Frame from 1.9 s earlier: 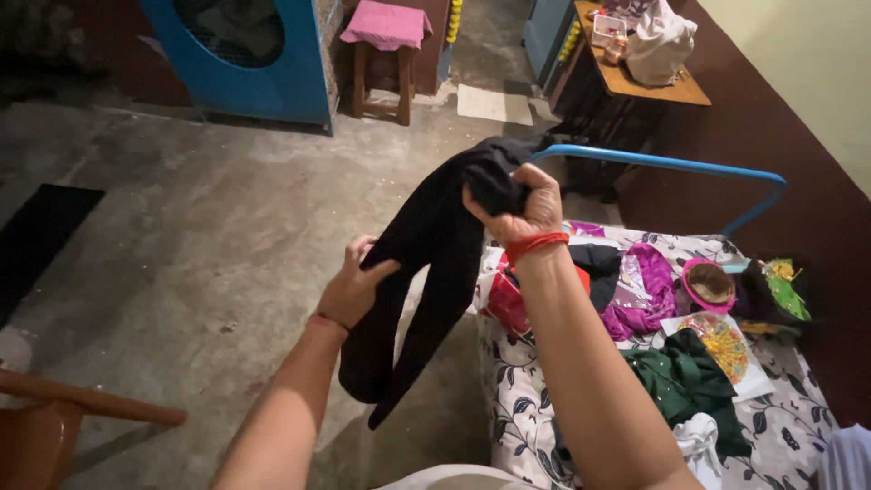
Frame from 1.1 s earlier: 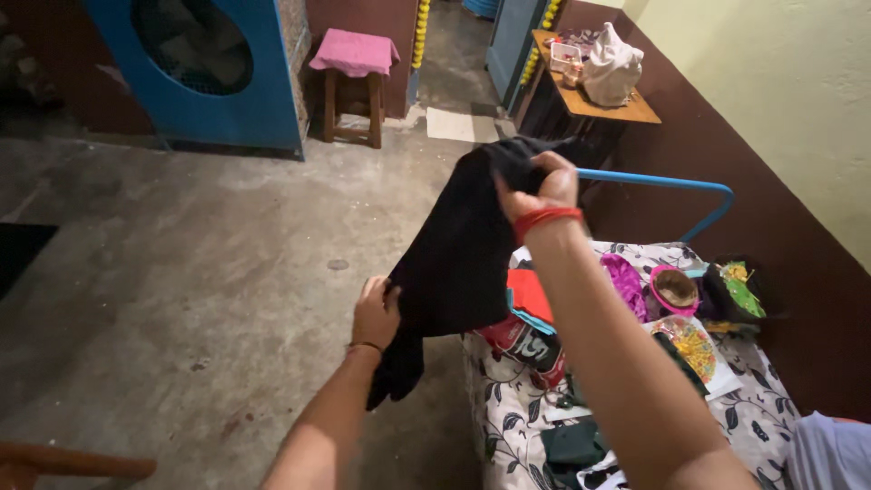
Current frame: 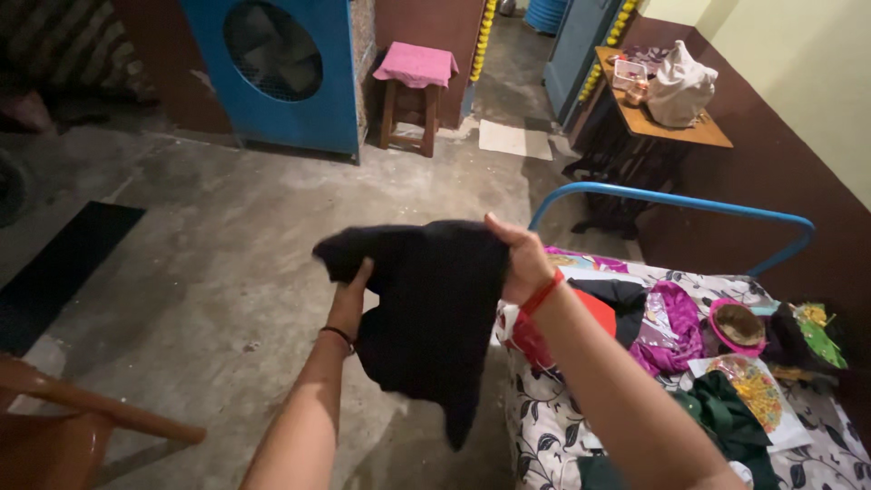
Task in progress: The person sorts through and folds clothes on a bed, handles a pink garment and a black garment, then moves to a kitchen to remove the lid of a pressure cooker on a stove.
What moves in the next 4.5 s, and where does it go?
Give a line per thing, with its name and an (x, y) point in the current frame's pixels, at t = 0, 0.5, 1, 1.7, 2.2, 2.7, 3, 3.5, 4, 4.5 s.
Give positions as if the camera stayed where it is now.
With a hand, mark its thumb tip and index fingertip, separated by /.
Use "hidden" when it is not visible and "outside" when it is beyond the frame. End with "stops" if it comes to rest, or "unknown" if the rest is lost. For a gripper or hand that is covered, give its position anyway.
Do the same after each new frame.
black garment: (425, 306) (464, 281) (501, 301) (521, 313) (527, 315) (513, 313) (508, 318) (476, 341) (471, 328) (482, 326)
left hand: (370, 261)/(359, 259) (370, 203)/(384, 202) (453, 291)/(455, 285) (462, 263)/(495, 271) (450, 265)/(455, 256) (420, 274)/(430, 252) (410, 271)/(414, 250) (403, 283)/(417, 287) (412, 275)/(387, 243) (432, 272)/(420, 219)
right hand: (491, 214)/(458, 230) (614, 176)/(567, 187) (621, 197)/(560, 214) (653, 219)/(589, 230) (675, 222)/(607, 236) (643, 219)/(584, 236) (663, 237)/(588, 245) (562, 286)/(551, 282) (560, 262)/(575, 246) (574, 272)/(591, 240)

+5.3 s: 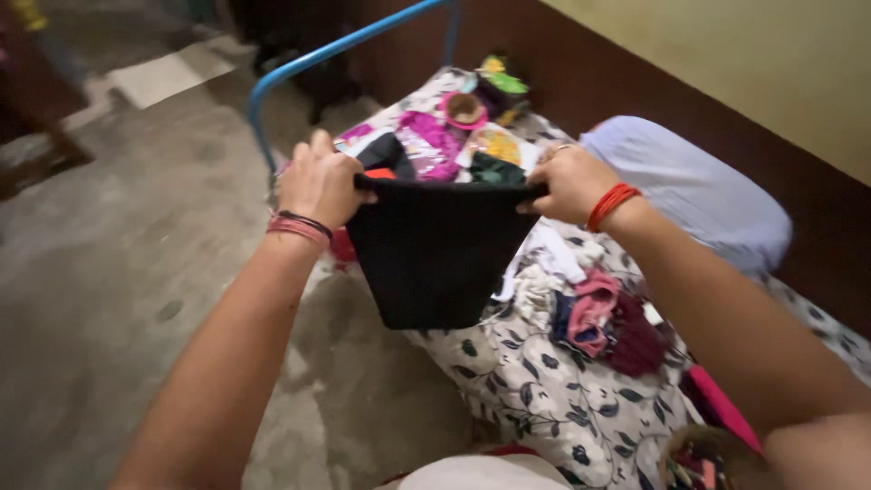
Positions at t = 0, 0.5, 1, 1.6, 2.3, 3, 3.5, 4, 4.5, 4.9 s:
black garment: (438, 248) (539, 244) (579, 289) (550, 298) (533, 313) (738, 370) (743, 401) (744, 383) (744, 383) hidden
left hand: (373, 200)/(361, 176) (558, 119)/(563, 103) (631, 203)/(636, 203) (511, 261)/(514, 267) (563, 264)/(583, 262) (738, 297)/(752, 296) (712, 381)/(721, 385) outside outside unknown
right hand: (524, 211)/(531, 189) (668, 230)/(651, 225) (688, 286)/(697, 284) (569, 362)/(573, 357) (573, 327)/(590, 317) (826, 404)/(814, 375) (750, 472)/(766, 458) outside/(870, 436) outside unknown

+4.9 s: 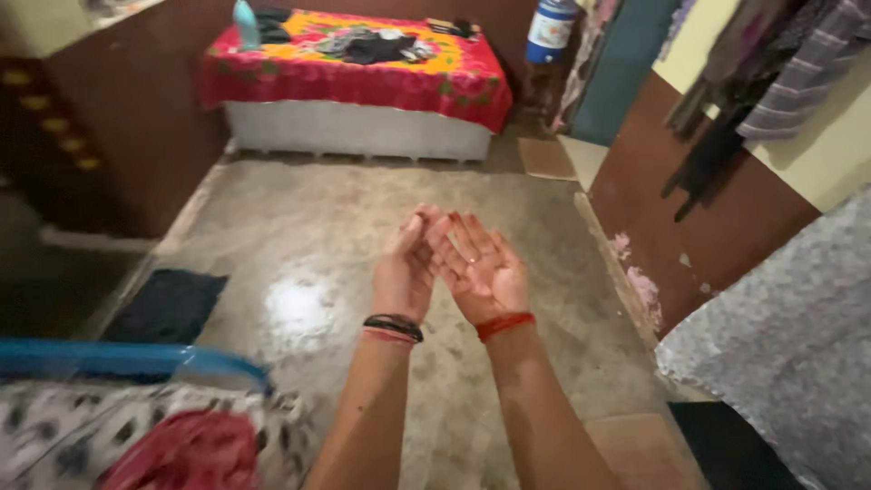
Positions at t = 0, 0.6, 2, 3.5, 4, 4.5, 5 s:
left hand: (413, 221)/(425, 206) (507, 43)/(530, 41) outside outside outside outside outside
right hand: (495, 228)/(466, 215) (595, 71)/(576, 57) outside outside outside outside outside

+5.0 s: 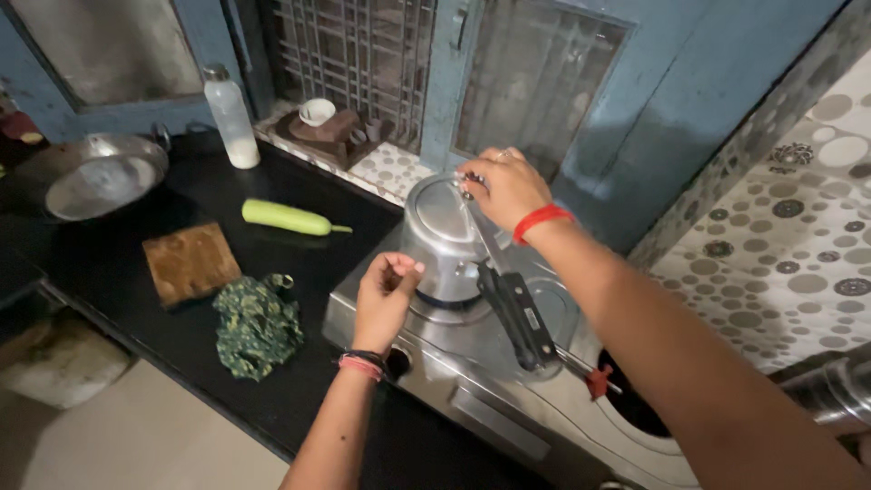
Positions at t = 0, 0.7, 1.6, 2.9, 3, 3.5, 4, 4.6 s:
metal pressure cooker lid with black handle: (455, 212) (459, 210) (461, 193) (459, 203) (458, 203) (461, 203) (373, 220) (304, 280)
left hand: (424, 268)/(415, 267) (512, 353)/(505, 353) (450, 317)/(434, 341) (462, 312)/(450, 310) (487, 312)/(475, 303) (454, 258)/(442, 237) (307, 245)/(314, 233) (213, 256)/(218, 251)
right hand: (463, 189)/(464, 163) (499, 313)/(501, 302) (625, 238)/(601, 233) (590, 266)/(568, 260) (590, 262)/(569, 257) (595, 258)/(578, 253) (517, 343)/(505, 297) (459, 382)/(448, 349)

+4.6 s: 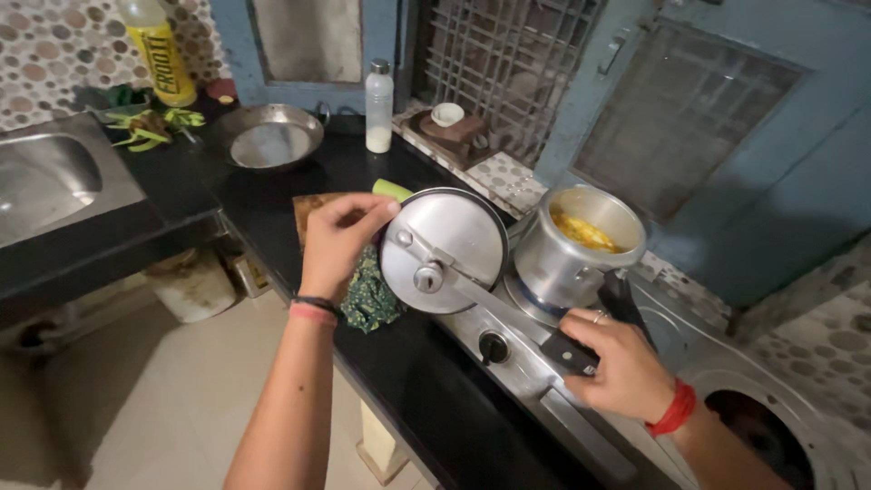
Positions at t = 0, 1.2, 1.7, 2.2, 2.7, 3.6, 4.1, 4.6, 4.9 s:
metal pressure cooker lid with black handle: (444, 250) (592, 216) (586, 226) (601, 224) (603, 225) (601, 226) (603, 227) (603, 225) (609, 224)
left hand: (392, 209)/(393, 207) (531, 247)/(506, 260) (612, 288)/(585, 294) (675, 399)/(664, 383) (656, 400)/(644, 389) (658, 404)/(635, 390) (660, 399)/(638, 387) (624, 269)/(589, 278) (625, 209)/(598, 178)
right hand: (572, 374)/(566, 340) (732, 306)/(707, 297) (686, 315)/(677, 305) (623, 318)/(623, 317) (597, 316)/(604, 329) (601, 323)/(609, 337) stops

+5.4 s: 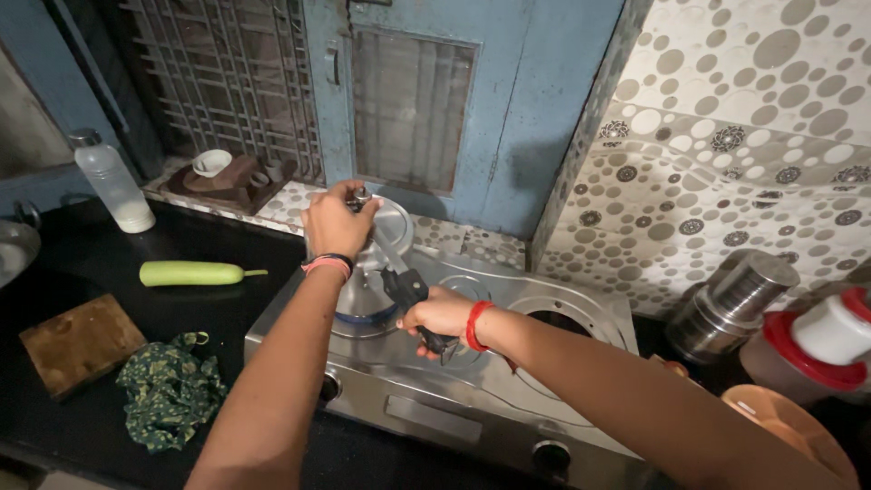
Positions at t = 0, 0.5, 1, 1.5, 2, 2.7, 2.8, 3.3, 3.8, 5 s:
left hand: (379, 204)/(359, 187) (384, 204)/(350, 179) (446, 362)/(406, 300) (449, 363)/(406, 300) (374, 220)/(338, 190) (377, 232)/(355, 216) (390, 273)/(381, 271) (432, 332)/(398, 311) (366, 318)/(339, 310) (418, 323)/(403, 308)
right hand: (400, 323)/(410, 330) (399, 323)/(410, 330) (406, 321)/(410, 327) (403, 321)/(406, 327) (400, 322)/(411, 328) (406, 319)/(405, 316) (411, 316)/(409, 307) (437, 286)/(441, 288) (483, 231)/(469, 234) (473, 269)/(465, 264)

